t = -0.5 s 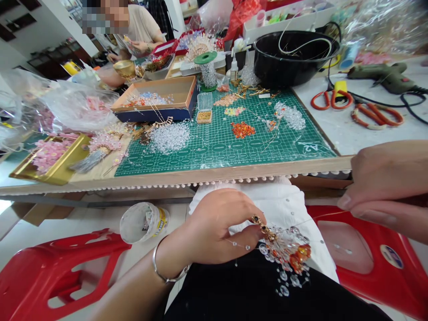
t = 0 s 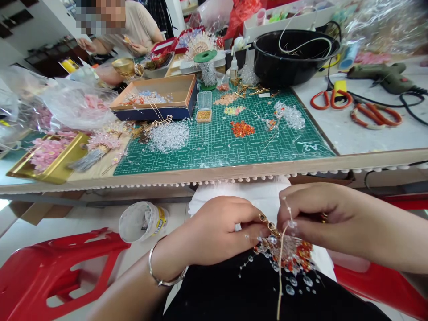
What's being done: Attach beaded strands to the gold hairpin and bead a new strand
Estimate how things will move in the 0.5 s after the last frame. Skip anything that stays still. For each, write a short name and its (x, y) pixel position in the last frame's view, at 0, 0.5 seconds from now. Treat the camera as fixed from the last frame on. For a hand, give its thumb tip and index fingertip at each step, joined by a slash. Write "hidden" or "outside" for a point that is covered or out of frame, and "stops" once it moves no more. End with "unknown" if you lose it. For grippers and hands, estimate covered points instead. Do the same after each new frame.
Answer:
gold hairpin with orange and clear beads: (284, 248) (279, 238)
left hand: (272, 234)/(266, 241) (276, 236)/(264, 228)
right hand: (277, 229)/(289, 245) (272, 217)/(289, 236)

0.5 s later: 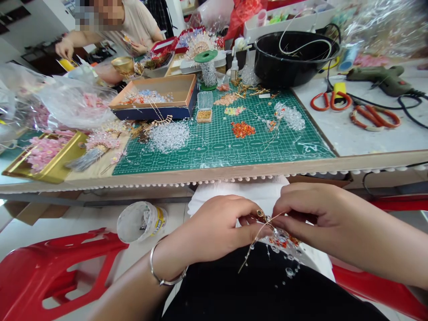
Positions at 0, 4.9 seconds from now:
gold hairpin with orange and clear beads: (281, 239) (270, 231)
left hand: (278, 237)/(266, 229) (261, 219)/(259, 200)

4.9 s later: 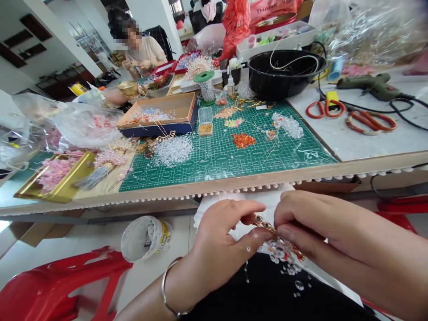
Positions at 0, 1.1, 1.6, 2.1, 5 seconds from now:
gold hairpin with orange and clear beads: (281, 243) (283, 261) (286, 257) (294, 264) (286, 262)
left hand: (270, 232)/(266, 212) (267, 253)/(274, 248) (266, 245)/(268, 248) (270, 254)/(274, 255) (272, 250)/(274, 252)

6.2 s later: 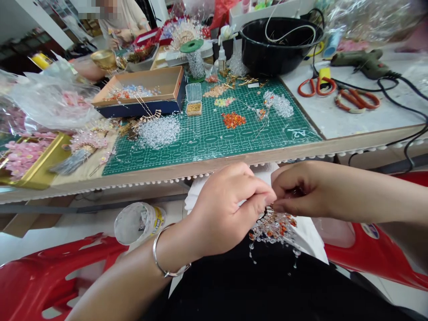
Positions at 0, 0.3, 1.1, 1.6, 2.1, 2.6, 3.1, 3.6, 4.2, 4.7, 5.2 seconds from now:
gold hairpin with orange and clear beads: (273, 223) (275, 227) (271, 222) (266, 207) (242, 158) (232, 142) (230, 145) (228, 144) (227, 144) (226, 146) (229, 147)
left hand: (272, 194)/(276, 203) (276, 197)/(279, 209) (247, 207)/(254, 197) (257, 201)/(257, 194) (233, 157)/(232, 155) (223, 160)/(231, 147) (217, 163)/(228, 149) (216, 159)/(221, 149) (214, 162)/(222, 148) (212, 162)/(218, 148) (213, 167)/(221, 152)
right hand: (274, 207)/(287, 213) (270, 209)/(280, 217) (269, 202)/(275, 210) (262, 177)/(269, 185) unknown

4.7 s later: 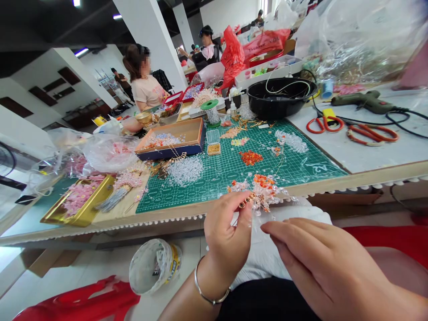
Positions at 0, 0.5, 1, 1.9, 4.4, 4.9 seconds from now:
left hand: (246, 207)/(252, 195) (248, 212)/(257, 200) (253, 212)/(262, 202) (246, 200)/(256, 191) unknown
right hand: (282, 240)/(262, 236) (294, 274)/(268, 266) (272, 224)/(262, 221) (261, 205)/(262, 225) unknown

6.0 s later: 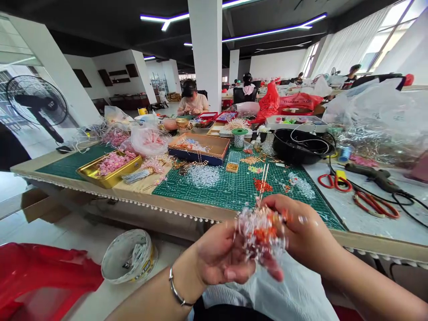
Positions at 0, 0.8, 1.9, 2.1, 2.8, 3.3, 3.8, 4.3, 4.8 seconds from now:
gold hairpin with orange and clear beads: (261, 230) (239, 211) (257, 268) (252, 250) (265, 257) (256, 257) (246, 218) (268, 215) (276, 219)
left hand: (247, 217)/(266, 254) (226, 244)/(256, 219) (220, 201)/(246, 218) (234, 216)/(254, 236) (231, 209)/(250, 221) (255, 233)/(259, 225) (241, 204)/(238, 195) (236, 215)/(239, 208) (257, 220)/(256, 234)
right hand: (258, 216)/(262, 223) (247, 223)/(251, 234) (250, 237)/(263, 256) (253, 230)/(255, 239) (260, 232)/(266, 249) (267, 240)/(257, 237) (258, 226)/(247, 230) (286, 215)/(289, 214) (294, 227)/(302, 222)

